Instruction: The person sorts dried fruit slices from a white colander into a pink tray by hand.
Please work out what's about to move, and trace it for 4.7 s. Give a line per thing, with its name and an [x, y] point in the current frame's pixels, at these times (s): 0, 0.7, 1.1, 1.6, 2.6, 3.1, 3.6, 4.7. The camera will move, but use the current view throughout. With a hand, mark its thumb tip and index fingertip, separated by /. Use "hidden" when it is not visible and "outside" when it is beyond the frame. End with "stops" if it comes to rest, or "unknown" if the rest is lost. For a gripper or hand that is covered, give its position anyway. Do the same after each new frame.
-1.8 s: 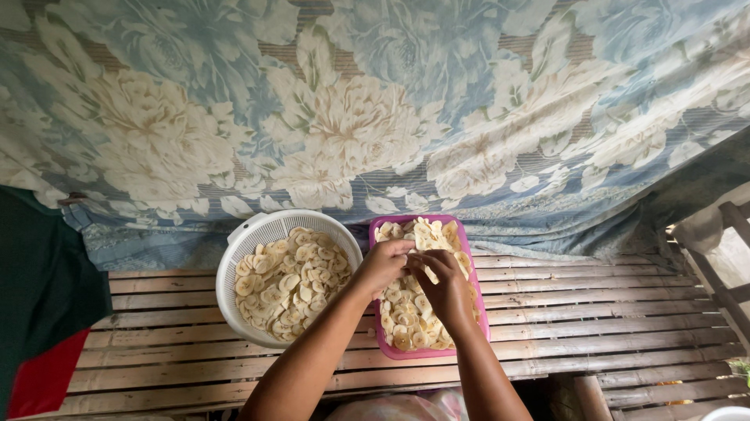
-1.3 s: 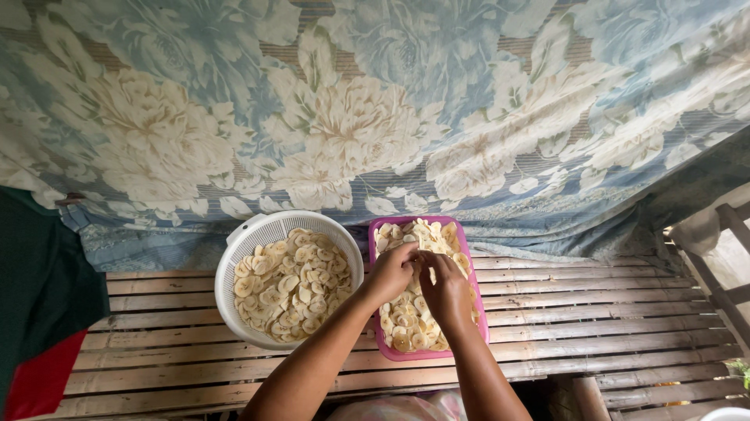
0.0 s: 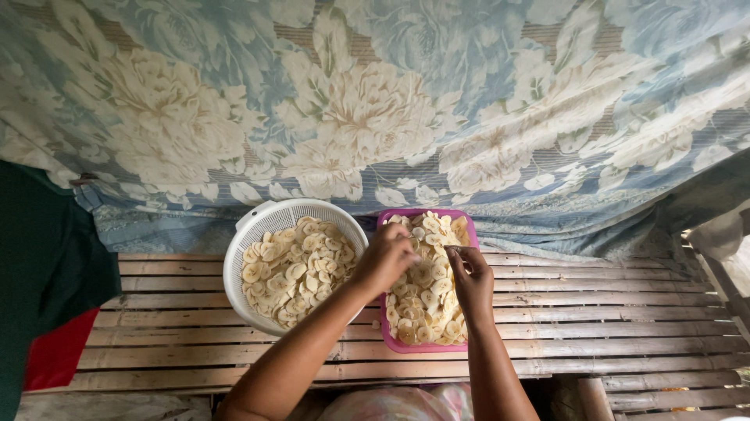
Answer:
handful of banana slices: hidden hidden hidden [270, 241] [329, 250] [342, 249] [328, 253] [338, 242]
left hand: [419, 257]/[412, 254] [282, 263]/[289, 239] [279, 248]/[285, 240] [281, 244]/[283, 234] [325, 246]/[322, 231] [334, 262]/[334, 225] [323, 264]/[327, 228] [343, 262]/[333, 226]
right hand: [449, 251]/[447, 249] [439, 255]/[438, 257] [433, 256]/[432, 257] [426, 260]/[423, 263] [349, 262]/[350, 255] [418, 262]/[415, 249] [330, 259]/[335, 241] [349, 260]/[344, 247]

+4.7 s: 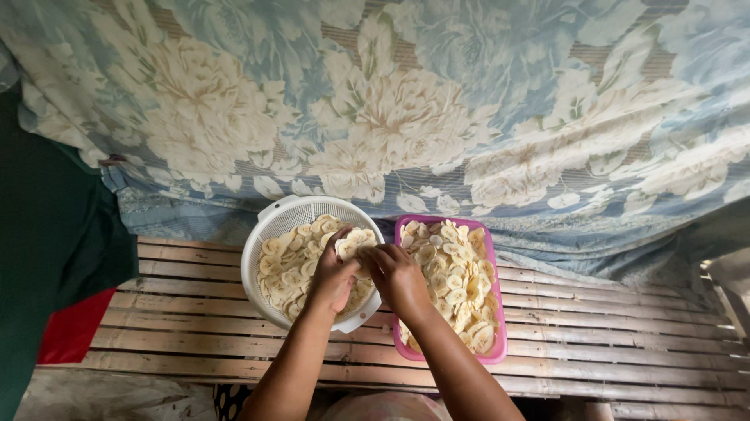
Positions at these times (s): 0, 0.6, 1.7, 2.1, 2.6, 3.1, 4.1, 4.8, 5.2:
handful of banana slices: [355, 244] [356, 246] [375, 254] [366, 246] [366, 246] [363, 244] [374, 246] [374, 246] [366, 247]
left hand: [359, 264]/[352, 228] [352, 258]/[346, 223] [355, 249]/[372, 231] [345, 246]/[362, 224] [347, 248]/[364, 226] [344, 244]/[362, 224] [361, 249]/[369, 227] [355, 247]/[373, 225] [340, 248]/[361, 230]
right hand: [367, 263]/[364, 250] [444, 266]/[442, 260] [385, 268]/[389, 252] [367, 264]/[374, 244] [365, 263]/[373, 247] [363, 270]/[368, 258] [384, 266]/[388, 259] [378, 260]/[387, 245] [370, 268]/[378, 258]

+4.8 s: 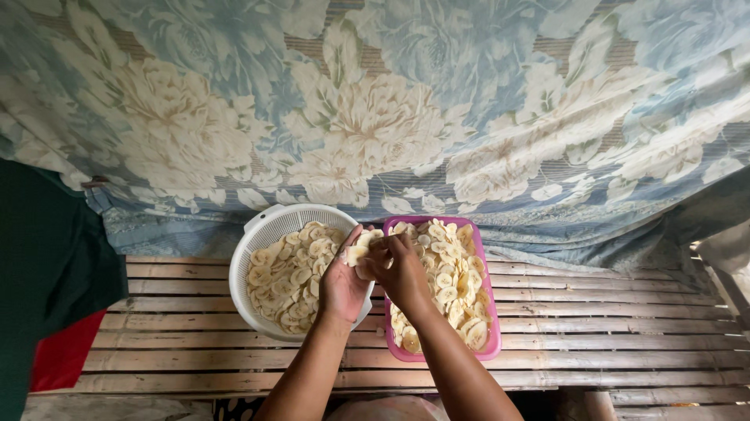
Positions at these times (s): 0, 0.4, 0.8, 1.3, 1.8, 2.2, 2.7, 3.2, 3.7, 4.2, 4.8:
left hand: [344, 250]/[361, 227] [330, 252]/[350, 233] [349, 256]/[348, 227] [354, 251]/[357, 224] [352, 258]/[355, 228] [356, 258]/[359, 232] [378, 262]/[367, 231] [373, 264]/[370, 234] [375, 259]/[369, 235] [377, 260]/[370, 234] [368, 263]/[365, 242]
right hand: [368, 262]/[377, 247] [360, 270]/[368, 260] [400, 268]/[402, 259] [376, 276]/[380, 264] [380, 270]/[380, 252] [371, 267]/[369, 252] [387, 258]/[384, 244] [425, 264]/[423, 253] [388, 279]/[393, 270] [397, 270]/[403, 260] [400, 267]/[401, 253]

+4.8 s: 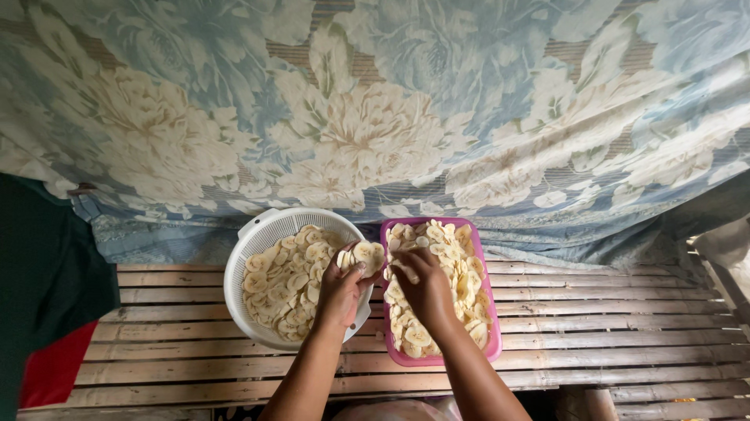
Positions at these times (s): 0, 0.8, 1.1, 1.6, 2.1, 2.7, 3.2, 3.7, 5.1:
handful of banana slices: [363, 257] [340, 240] [339, 247] [354, 246] [356, 251] [366, 251] [366, 254] [376, 255] [392, 258]
left hand: [363, 265]/[360, 243] [349, 248]/[347, 229] [353, 250]/[348, 233] [350, 258]/[355, 239] [359, 259]/[363, 243] [357, 255]/[366, 244] [363, 258]/[369, 247] [386, 259]/[387, 247] [401, 258]/[399, 247]
right hand: [395, 270]/[396, 255] [357, 242]/[359, 232] [353, 244]/[354, 231] [388, 247]/[389, 237] [373, 260]/[370, 250] [420, 242]/[418, 245] [385, 258]/[381, 245] [438, 245]/[437, 239] [419, 258]/[419, 251]

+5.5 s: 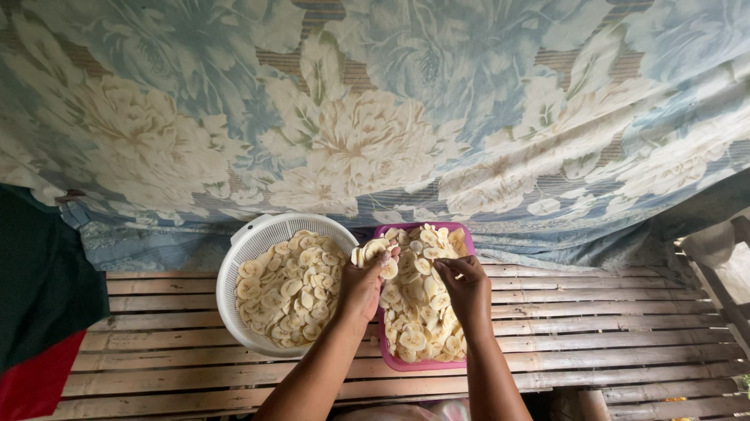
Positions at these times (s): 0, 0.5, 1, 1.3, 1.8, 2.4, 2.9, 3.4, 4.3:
handful of banana slices: [376, 256] [375, 257] [389, 266] [385, 263] [390, 262] [394, 270] [396, 273] [386, 273] [388, 274]
left hand: [387, 255]/[387, 243] [377, 252]/[382, 244] [392, 264]/[402, 259] [386, 258]/[396, 247] [387, 265]/[402, 253] [407, 279]/[401, 255] [385, 272]/[400, 256] [386, 269]/[395, 258] [399, 280]/[404, 261]
right hand: [435, 266]/[437, 260] [427, 282]/[430, 282] [428, 277]/[426, 259] [440, 292]/[439, 286] [417, 284]/[413, 273] [426, 283]/[422, 277] [442, 289]/[453, 298] [406, 289]/[399, 273] [413, 278]/[413, 266]

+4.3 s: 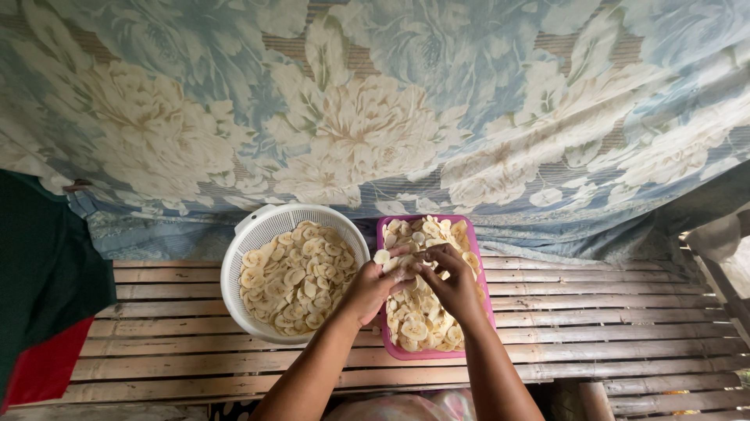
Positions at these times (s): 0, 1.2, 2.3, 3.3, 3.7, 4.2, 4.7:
handful of banana slices: [394, 263] [395, 269] [397, 263] [410, 249] [412, 252] [419, 265] [420, 270]
left hand: [404, 270]/[410, 250] [396, 267]/[404, 254] [407, 271]/[410, 257] [414, 248]/[417, 240] [423, 260]/[424, 246] [436, 270]/[439, 260] [430, 273]/[439, 267]
right hand: [418, 267]/[418, 256] [415, 280]/[408, 268] [415, 263]/[417, 255] [438, 257]/[436, 250] [437, 259]/[438, 250] [448, 269]/[446, 262] [450, 283]/[449, 275]

